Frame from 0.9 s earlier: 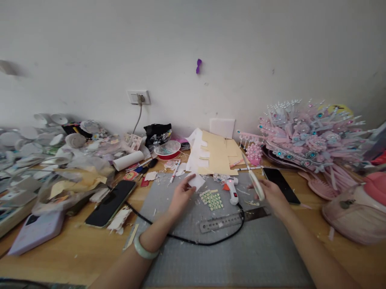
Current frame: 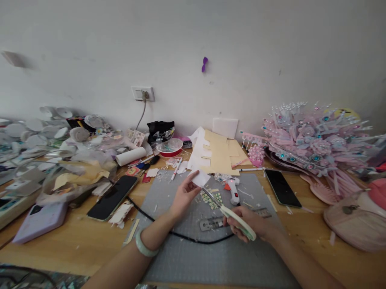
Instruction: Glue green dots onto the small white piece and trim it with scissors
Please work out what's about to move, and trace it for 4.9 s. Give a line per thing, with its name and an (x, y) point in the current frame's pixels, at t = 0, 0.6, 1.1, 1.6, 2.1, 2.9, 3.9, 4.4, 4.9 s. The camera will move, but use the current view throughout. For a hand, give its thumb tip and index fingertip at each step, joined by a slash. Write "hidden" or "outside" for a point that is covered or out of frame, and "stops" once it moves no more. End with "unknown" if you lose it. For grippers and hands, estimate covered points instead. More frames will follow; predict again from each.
small white piece: (201, 179) (201, 178) (199, 177) (192, 174) stops
scissors with white and green handles: (227, 212) (226, 212) (228, 209) (219, 203) stops
left hand: (202, 187)/(198, 171) (202, 187)/(197, 171) (199, 185)/(195, 170) (193, 180)/(189, 167) stops
right hand: (225, 218)/(225, 227) (224, 221)/(226, 229) (226, 211)/(228, 221) (220, 204)/(221, 212) (218, 207)/(221, 216) (218, 208)/(223, 213) (215, 208)/(222, 216) (220, 205)/(223, 214) (216, 207)/(223, 216)

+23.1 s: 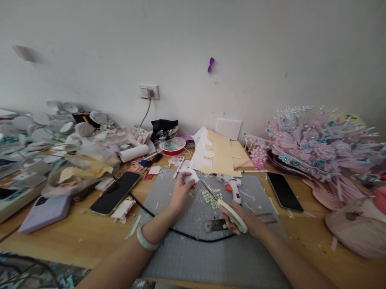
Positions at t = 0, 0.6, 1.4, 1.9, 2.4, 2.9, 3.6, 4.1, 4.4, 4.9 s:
left hand: (194, 180)/(190, 174) (196, 181)/(194, 177) (196, 181)/(190, 173) (197, 183)/(197, 173) (195, 185)/(197, 172) (198, 187)/(200, 173) (197, 186)/(197, 172) (196, 186)/(197, 172) (195, 185)/(196, 171) (198, 183)/(196, 172)

